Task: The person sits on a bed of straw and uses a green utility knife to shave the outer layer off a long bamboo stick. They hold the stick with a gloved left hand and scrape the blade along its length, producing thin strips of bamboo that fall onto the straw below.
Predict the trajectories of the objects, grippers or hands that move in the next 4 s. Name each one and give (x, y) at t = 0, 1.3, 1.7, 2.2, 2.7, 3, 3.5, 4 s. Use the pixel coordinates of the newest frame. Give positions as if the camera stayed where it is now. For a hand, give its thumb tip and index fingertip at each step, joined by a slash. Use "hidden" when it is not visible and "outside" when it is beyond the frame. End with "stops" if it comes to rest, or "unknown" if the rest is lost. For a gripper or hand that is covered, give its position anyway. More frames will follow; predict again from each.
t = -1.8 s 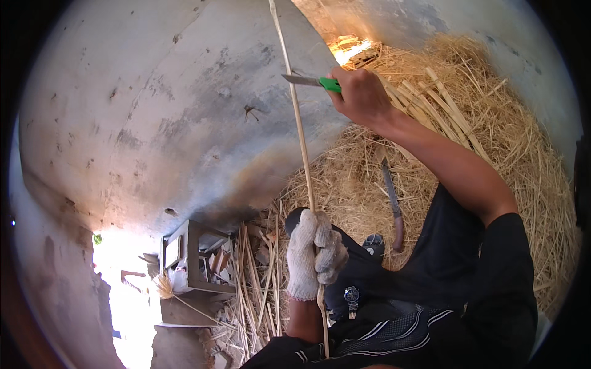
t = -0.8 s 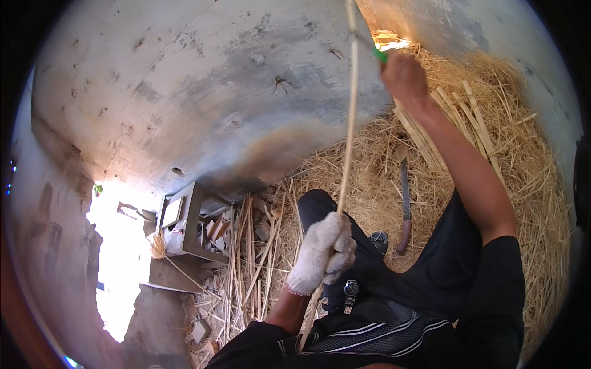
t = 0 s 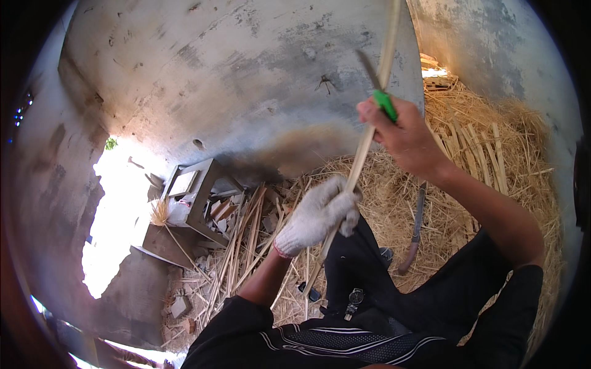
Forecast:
long bamboo strip: (356, 168) (384, 169) (375, 172) (387, 207) (346, 202) (375, 208) (365, 187) (365, 196)
green utility knife: (383, 101) (415, 80) (403, 84) (448, 91) (440, 91) (421, 96) (400, 135) (439, 99)
left hand: (356, 185)/(357, 195) (358, 206)/(359, 241) (354, 212)/(355, 247) (358, 255)/(351, 284) (327, 251)/(329, 269) (363, 231)/(367, 249) (352, 199)/(360, 230) (355, 212)/(369, 231)
right hand: (364, 112)/(367, 128) (412, 80)/(423, 87) (405, 88)/(414, 96) (454, 93)/(455, 97) (426, 86)/(428, 107) (396, 94)/(400, 119) (395, 125)/(405, 130) (423, 99)/(431, 112)

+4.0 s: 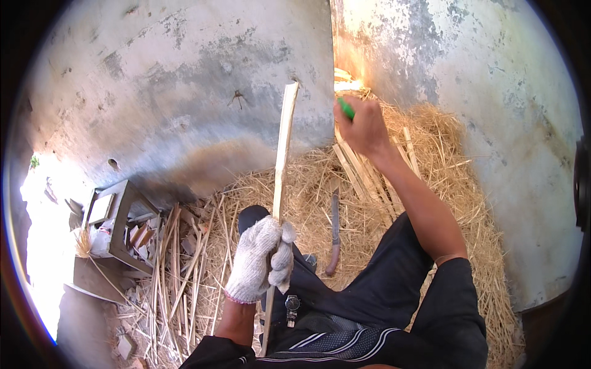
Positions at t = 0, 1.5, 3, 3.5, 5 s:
long bamboo strip: (278, 205) (284, 208) (269, 217) (275, 233) (245, 112)
green utility knife: (346, 109) (314, 147) (295, 145) (299, 139) (330, 279)
left hand: (271, 221)/(288, 237) (274, 211)/(283, 225) (277, 178)/(288, 184) (285, 176)/(295, 180) (265, 104)/(269, 115)
right hand: (330, 110)/(338, 121) (315, 148)/(321, 148) (288, 156)/(305, 147) (295, 138)/(307, 158) (331, 254)/(340, 257)

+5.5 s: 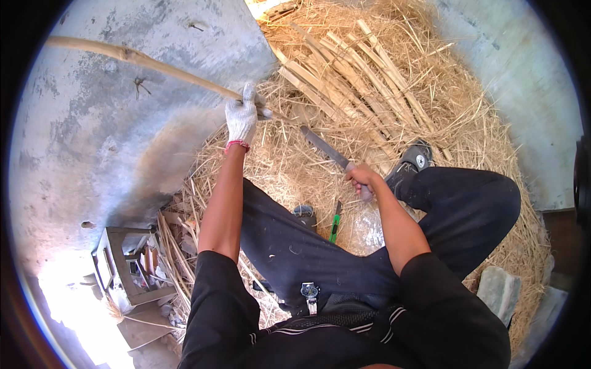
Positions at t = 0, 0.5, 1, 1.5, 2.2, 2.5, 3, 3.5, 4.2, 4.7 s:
long bamboo strip: (185, 76) (206, 64) (208, 51) (195, 69) (194, 87) (190, 96) (189, 103) (200, 89) (189, 98) (193, 103)
wooden-handled machete: (336, 157) (320, 134) (321, 151) (320, 151) (322, 151) (309, 134) (306, 133) (312, 140) (312, 135) (309, 134)
left hand: (251, 85)/(257, 100) (265, 79)/(272, 96) (267, 73)/(272, 90) (253, 79)/(260, 93) (250, 86)/(256, 100) (240, 91)/(249, 104) (237, 98)/(247, 109) (243, 89)/(253, 95) (239, 93)/(246, 97) (237, 94)/(246, 97)
right hand: (346, 178)/(349, 178) (324, 149)/(332, 157) (329, 163)/(333, 173) (324, 161)/(332, 167) (328, 162)/(339, 172) (319, 156)/(324, 170) (318, 156)/(324, 170) (317, 157)/(323, 171) stops

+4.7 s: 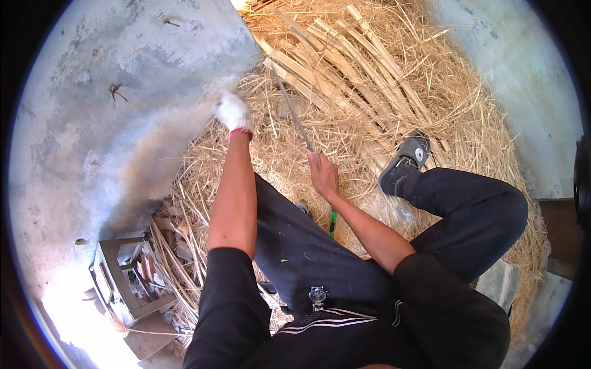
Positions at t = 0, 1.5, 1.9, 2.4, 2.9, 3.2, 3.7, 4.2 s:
long bamboo strip: (175, 105) (174, 93) (177, 88) (188, 63) (186, 74) (182, 76) (189, 58) (181, 70)
wooden-handled machete: (302, 130) (310, 145) (313, 139) (318, 147) (316, 136) (322, 147) (312, 130) (307, 140)
left hand: (222, 91)/(232, 95) (225, 94)/(241, 97) (235, 90)/(242, 95) (255, 81)/(252, 88) (246, 85)/(245, 91) (249, 88)/(246, 92) (259, 86)/(252, 88) (258, 92)/(252, 93)
right hand: (311, 154)/(315, 166) (316, 164)/(324, 176) (321, 156)/(327, 170) (320, 160)/(329, 174) (322, 149)/(328, 164) (327, 160)/(334, 176) (321, 153)/(327, 170) (309, 148)/(316, 166)

